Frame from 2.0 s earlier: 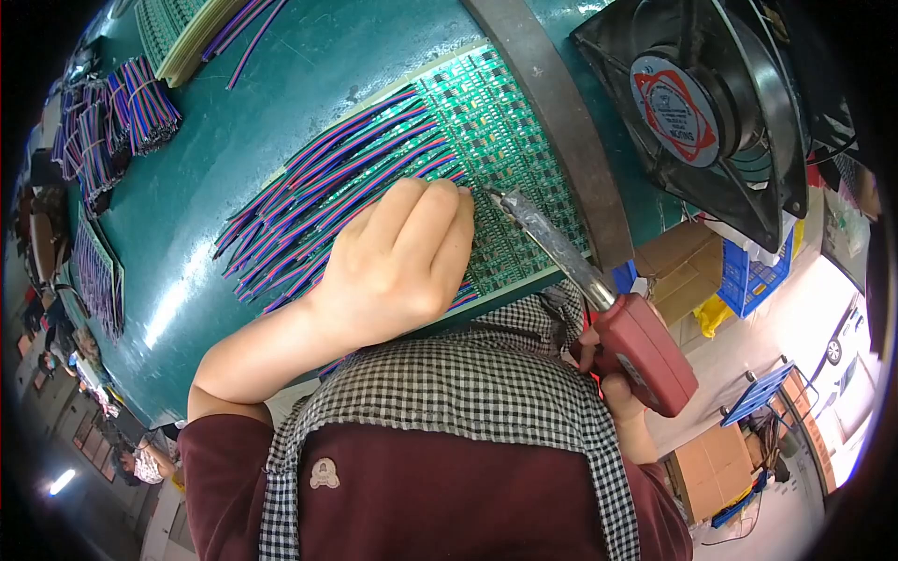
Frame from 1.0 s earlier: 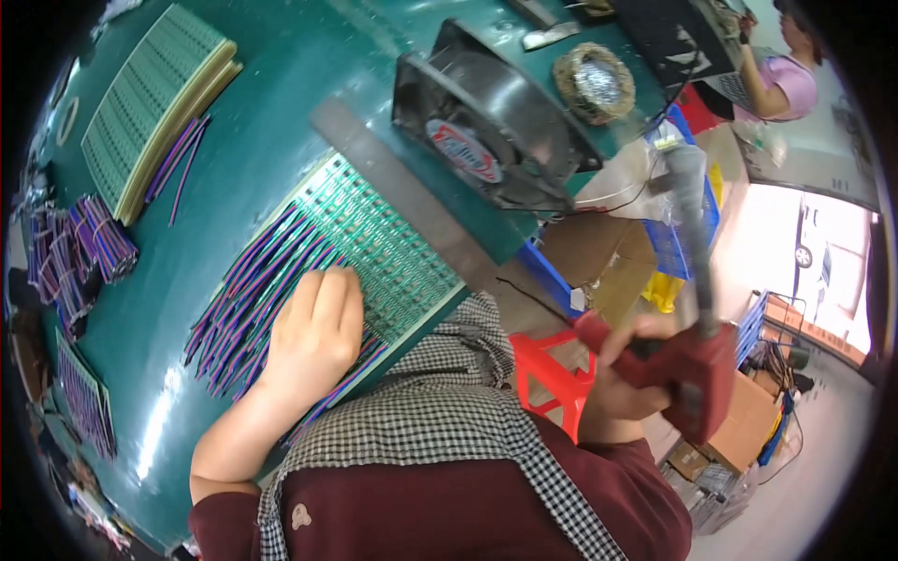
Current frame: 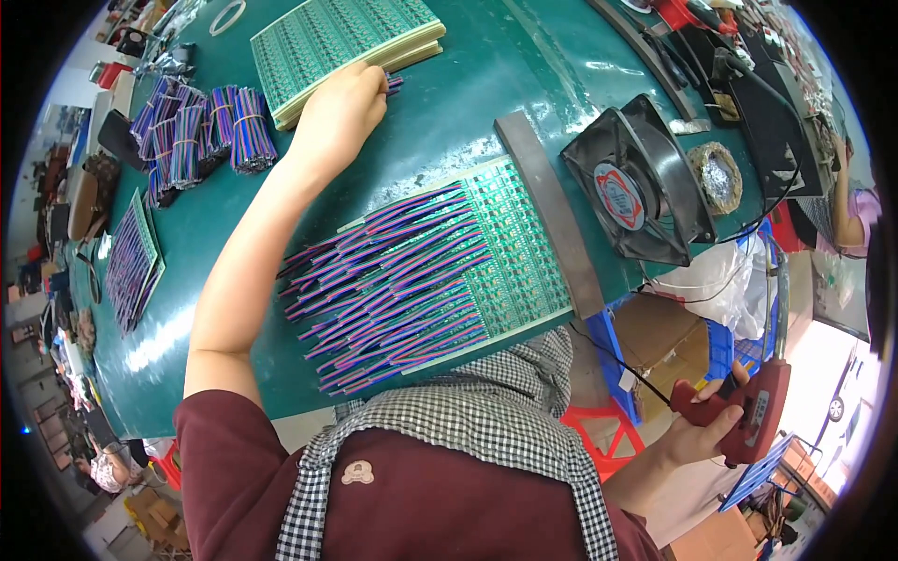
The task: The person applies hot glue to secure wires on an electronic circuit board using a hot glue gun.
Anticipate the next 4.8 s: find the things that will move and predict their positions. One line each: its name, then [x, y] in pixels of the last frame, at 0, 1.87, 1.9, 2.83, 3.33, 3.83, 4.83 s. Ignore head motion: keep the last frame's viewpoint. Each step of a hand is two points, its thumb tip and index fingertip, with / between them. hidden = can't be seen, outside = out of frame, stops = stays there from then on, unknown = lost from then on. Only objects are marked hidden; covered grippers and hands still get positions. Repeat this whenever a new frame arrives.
red soldering gun: [763, 388] [756, 409] [755, 409] [616, 387] stops
multicolored ribbon wire: hidden [389, 115] [389, 115] [488, 268] stops
left hand: [377, 93]/[372, 82] [412, 123]/[411, 113] [413, 121]/[412, 115] [468, 301]/[485, 268] [469, 300]/[486, 267] unknown
right hand: [736, 405]/[752, 373] [732, 432]/[745, 389] [732, 433]/[745, 390] [586, 435]/[606, 370] [569, 427]/[600, 368] [573, 439]/[607, 362] [571, 442]/[602, 370]

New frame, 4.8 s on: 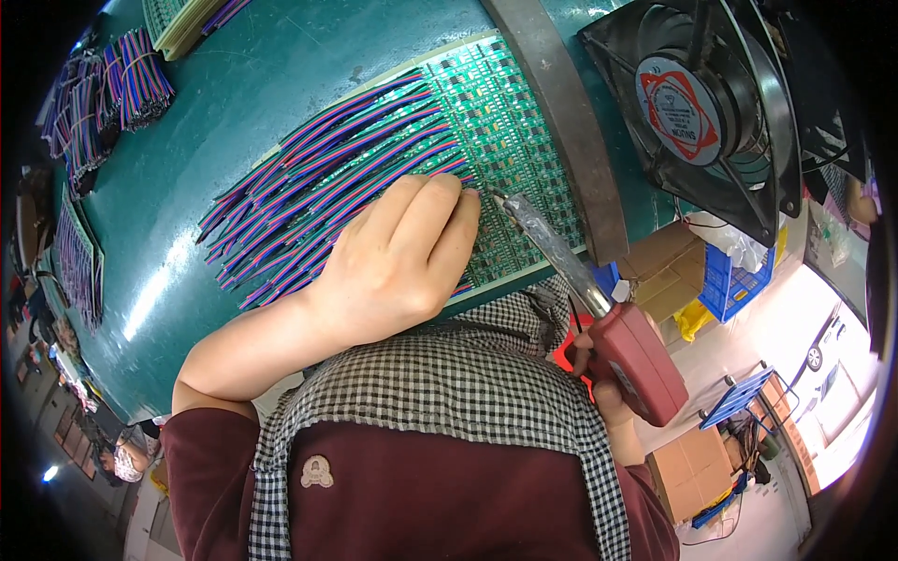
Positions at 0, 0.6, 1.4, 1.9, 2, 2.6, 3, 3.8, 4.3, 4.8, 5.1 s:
red soldering gun: [623, 334] [624, 335] [624, 337] [643, 336] [640, 329] [641, 328] [642, 330] [636, 338] [621, 335] [621, 343] [634, 340]
multicolored ribbon wire: [471, 182] [470, 182] [446, 175] [411, 219] [404, 229] [404, 229] [404, 229] hidden hidden hidden hidden
multicolored ribbon wire: hidden hidden hidden hidden hidden [300, 19] [283, 6] [450, 219] [446, 226] [452, 231] [453, 228]
left hand: [443, 231]/[469, 189] [440, 232]/[464, 190] [443, 220]/[469, 194] [406, 168]/[410, 142] [318, 25]/[317, 4] [323, 14]/[327, 0] outside [457, 211]/[448, 210] [460, 219]/[450, 219] stops
right hand: [572, 398]/[610, 309] [578, 395]/[613, 309] [565, 391]/[608, 315] [614, 394]/[611, 314] [613, 391]/[612, 311] [604, 384]/[627, 300] [599, 386]/[632, 298] [579, 382]/[619, 317] [573, 390]/[613, 312] [570, 398]/[611, 319] [577, 394]/[624, 315]

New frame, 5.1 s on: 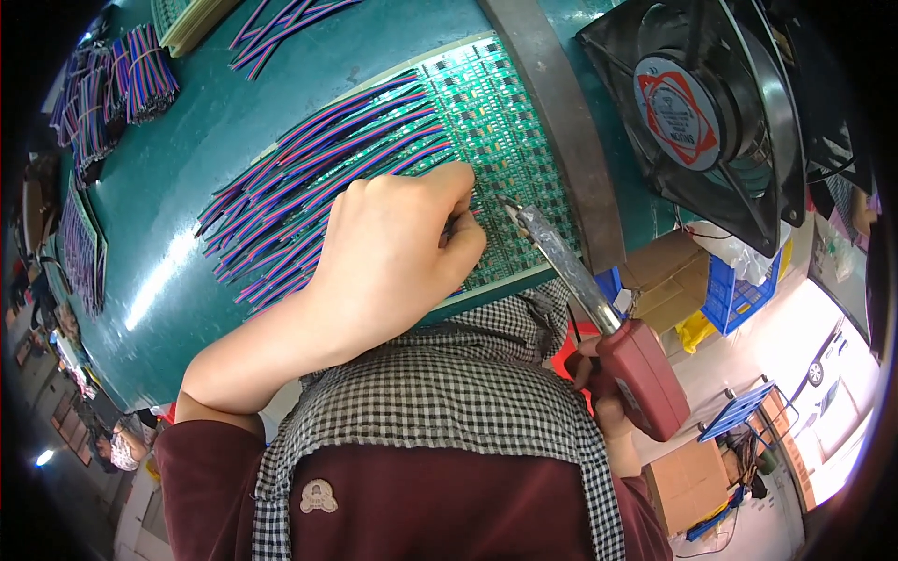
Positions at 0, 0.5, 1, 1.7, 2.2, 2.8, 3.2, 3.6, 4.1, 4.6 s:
multicolored ribbon wire: [449, 230] [458, 217] [467, 203] [465, 202] [462, 200] [458, 201] [438, 220] [416, 241] hidden hidden
multicolored ribbon wire: hidden hidden hidden hidden hidden hidden [285, 32] [309, 11] [503, 235] [474, 217]
left hand: [450, 222]/[441, 218] [454, 231]/[454, 214] [441, 239]/[463, 211] [440, 242]/[466, 211] [442, 239]/[468, 210] [442, 235]/[469, 207] [442, 246]/[467, 217] [322, 12]/outside [442, 237]/[465, 216] [449, 246]/[467, 223]
right hand: [571, 401]/[621, 323] [578, 408]/[624, 328] [571, 421]/[618, 330] [563, 412]/[609, 329] [561, 409]/[605, 330] [579, 413]/[601, 340] [612, 419]/[614, 334] [615, 412]/[610, 331] [607, 412]/[614, 332] [589, 420]/[613, 334]

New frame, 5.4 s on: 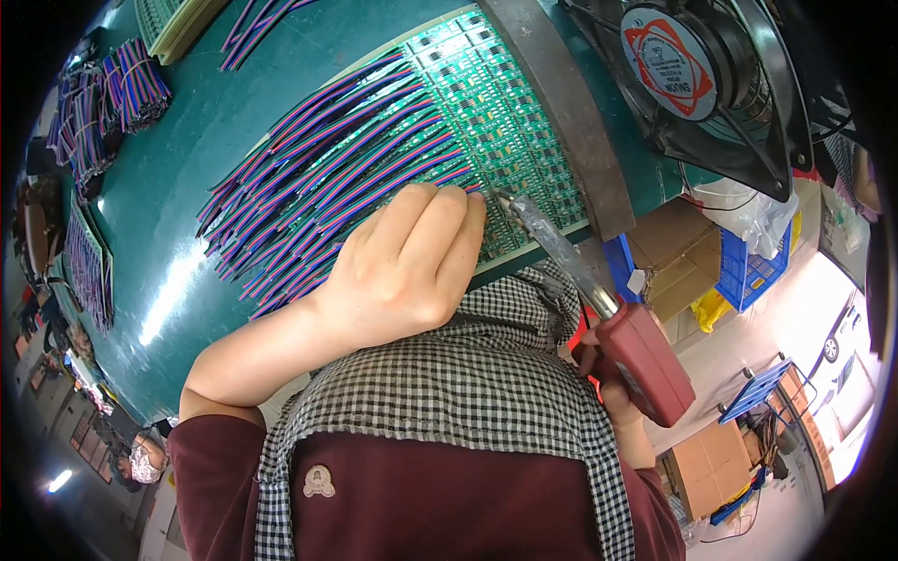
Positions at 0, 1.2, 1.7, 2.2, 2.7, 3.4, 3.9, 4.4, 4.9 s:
red soldering gun: [630, 334] [626, 335] [634, 339] [622, 337] [652, 336] [655, 328] [655, 340] [633, 336] [628, 334]
multicolored ribbon wire: [474, 191] [472, 192] [466, 189] [452, 193] [423, 202] [423, 202] hidden hidden hidden
multicolored ribbon wire: hidden hidden hidden hidden [254, 21] outside [478, 202] stops
left hand: [452, 220]/[466, 196] [454, 224]/[464, 201] [452, 226]/[462, 208] [456, 229]/[457, 216] [451, 231]/[468, 206] outside [458, 250]/[482, 216] [452, 246]/[477, 212] [454, 240]/[472, 209]
right hand: [580, 395]/[619, 307] [574, 399]/[613, 317] [590, 399]/[621, 315] [583, 400]/[612, 318] [597, 394]/[624, 313] [624, 394]/[632, 304] [622, 403]/[643, 305] [591, 366]/[604, 328] [579, 390]/[612, 318]

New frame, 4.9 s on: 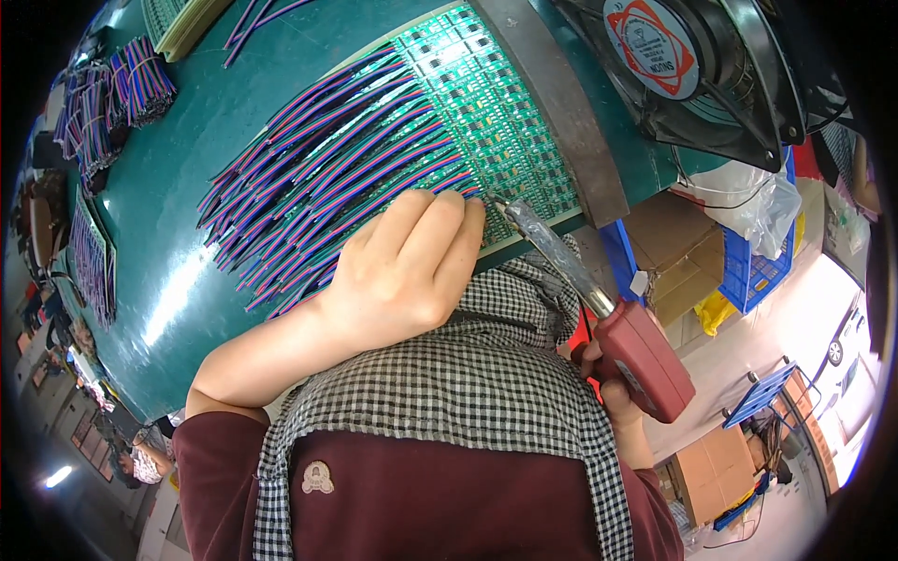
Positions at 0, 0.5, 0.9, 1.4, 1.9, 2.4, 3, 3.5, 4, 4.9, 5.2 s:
red soldering gun: [629, 331] [630, 336] [623, 335] [627, 334] [628, 336] [637, 337] [653, 330] [655, 330] [647, 342] [633, 342] [625, 339]
multicolored ribbon wire: [474, 195] [472, 194] [473, 195] [472, 194] [464, 193] [454, 193] [426, 240] [426, 240] hidden hidden hidden
multicolored ribbon wire: [271, 17] [271, 17] [271, 17] [271, 17] [271, 17] [271, 17] [271, 17] [381, 109] [479, 212] stops
left hand: [450, 232]/[467, 200] [450, 234]/[468, 201] [450, 229]/[463, 199] [451, 222]/[463, 202] [443, 234]/[469, 200] [453, 229]/[455, 219] [327, 45]/[335, 13] outside [453, 251]/[477, 214] [454, 252]/[479, 212] unknown
right hand: [578, 387]/[613, 315] [582, 397]/[617, 314] [573, 392]/[611, 315] [582, 382]/[616, 316] [577, 383]/[615, 318] [596, 364]/[617, 321] [624, 395]/[621, 311] [624, 397]/[641, 302] [610, 395]/[615, 320] [593, 405]/[620, 317] [586, 398]/[612, 321]

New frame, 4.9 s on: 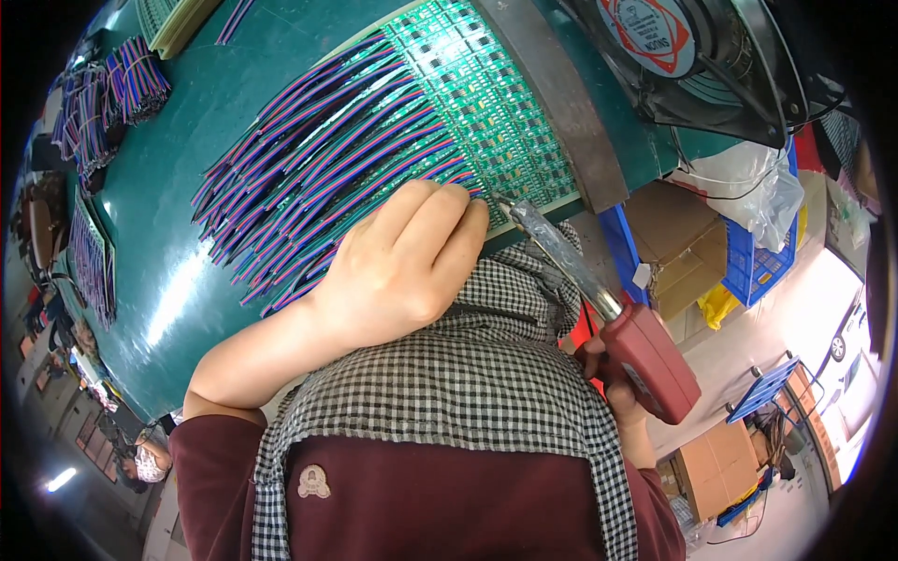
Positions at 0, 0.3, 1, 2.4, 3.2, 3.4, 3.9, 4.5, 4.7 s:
red soldering gun: [636, 334] [628, 332] [642, 337] [826, 248] [649, 324] [646, 317] [653, 322] [637, 320] [636, 321]
multicolored ribbon wire: [474, 194] [474, 194] [475, 194] [451, 180] [473, 188] stops
right hand: [595, 399]/[622, 309] [588, 391]/[614, 313] [595, 400]/[621, 315] [795, 249]/[812, 229] [597, 369]/[627, 310] [596, 358]/[621, 305] [603, 364]/[628, 307] [585, 371]/[619, 305] [590, 368]/[622, 306]

